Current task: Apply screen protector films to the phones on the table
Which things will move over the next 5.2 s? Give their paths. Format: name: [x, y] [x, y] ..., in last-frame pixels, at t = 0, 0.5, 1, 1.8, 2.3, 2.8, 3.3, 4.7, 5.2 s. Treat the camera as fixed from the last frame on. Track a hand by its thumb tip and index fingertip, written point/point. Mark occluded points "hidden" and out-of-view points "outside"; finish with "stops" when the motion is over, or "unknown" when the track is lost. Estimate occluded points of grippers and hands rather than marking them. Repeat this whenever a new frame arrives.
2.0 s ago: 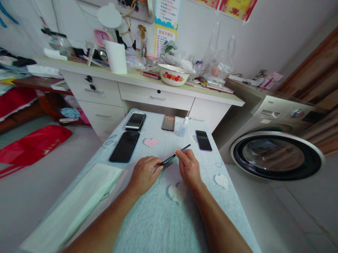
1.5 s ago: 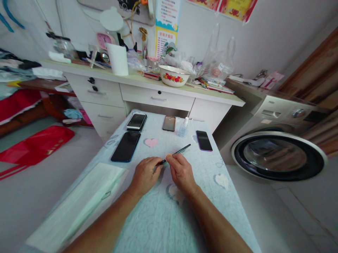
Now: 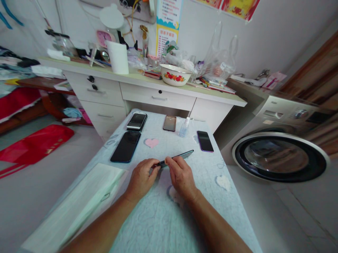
right hand: [171, 165]/[163, 161] [169, 166]/[162, 161] [161, 169]/[156, 164] [173, 165]/[167, 159] [164, 169]/[157, 162] [181, 160]/[174, 155] [189, 155]/[184, 150] [178, 162]/[170, 156] [179, 158]/[175, 155]

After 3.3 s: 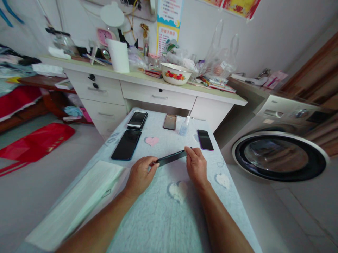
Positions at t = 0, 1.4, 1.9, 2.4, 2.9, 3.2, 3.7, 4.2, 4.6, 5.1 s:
right hand: [189, 153]/[184, 148] [178, 160]/[171, 154] [179, 156]/[175, 153] [167, 164]/[162, 159] [165, 165]/[159, 160] [172, 163]/[164, 157] [162, 167]/[156, 162] [171, 163]/[164, 158] [175, 161]/[168, 156] [163, 166]/[157, 162]

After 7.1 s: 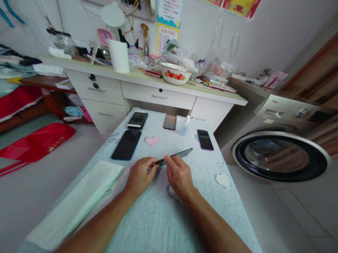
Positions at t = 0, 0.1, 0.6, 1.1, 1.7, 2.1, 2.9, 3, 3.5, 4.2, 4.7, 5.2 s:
right hand: [170, 163]/[164, 161] [168, 164]/[162, 162] [165, 166]/[160, 163] [175, 161]/[168, 158] [165, 166]/[160, 164] [165, 167]/[160, 165] [169, 164]/[164, 161] [167, 165]/[162, 162] [164, 167]/[159, 165] [178, 158]/[172, 154] [188, 153]/[183, 148] [192, 150]/[188, 146]

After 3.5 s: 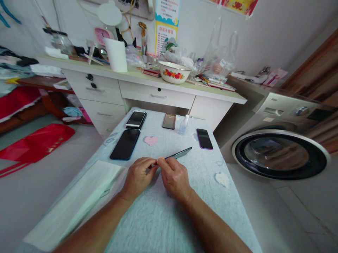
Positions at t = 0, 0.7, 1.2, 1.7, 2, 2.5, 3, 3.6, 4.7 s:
right hand: [163, 167]/[158, 164] [177, 158]/[171, 154] [187, 152]/[182, 147] [191, 149]/[187, 145] [187, 152]/[182, 148] [173, 160]/[168, 156] [165, 164]/[161, 163] [163, 166]/[159, 164] [167, 163]/[163, 163]

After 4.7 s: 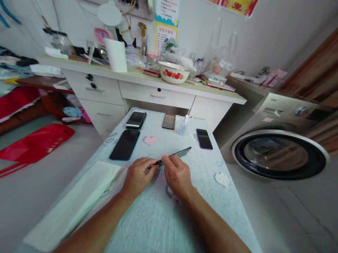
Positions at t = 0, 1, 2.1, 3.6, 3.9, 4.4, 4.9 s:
left hand: [156, 165]/[158, 164] [157, 166]/[158, 165] [154, 163]/[154, 161] [152, 162]/[153, 157] stops
right hand: [167, 164]/[163, 163] [172, 161]/[167, 158] [190, 150]/[186, 146] [189, 147]/[187, 147] [187, 148]/[185, 150] [189, 149]/[186, 146] [189, 147]/[186, 146]

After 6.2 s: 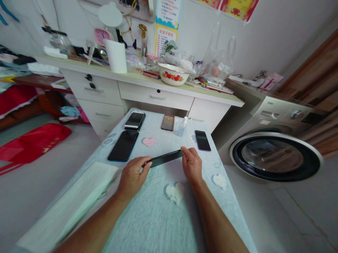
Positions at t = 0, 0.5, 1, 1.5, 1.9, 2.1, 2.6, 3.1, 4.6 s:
left hand: [151, 164]/[152, 159] [151, 164]/[151, 160] [151, 164]/[152, 160] [151, 164]/[152, 160] [150, 163]/[151, 159] [151, 164]/[152, 160] [154, 164]/[157, 161] [157, 164]/[160, 161] [166, 161]/[169, 156]
right hand: [185, 153]/[179, 149] [182, 154]/[177, 150] [187, 149]/[184, 147] [186, 150]/[183, 150] [185, 150]/[183, 150] [188, 148]/[185, 148] [195, 150]/[191, 144] [190, 155]/[187, 146] [185, 158]/[180, 148]

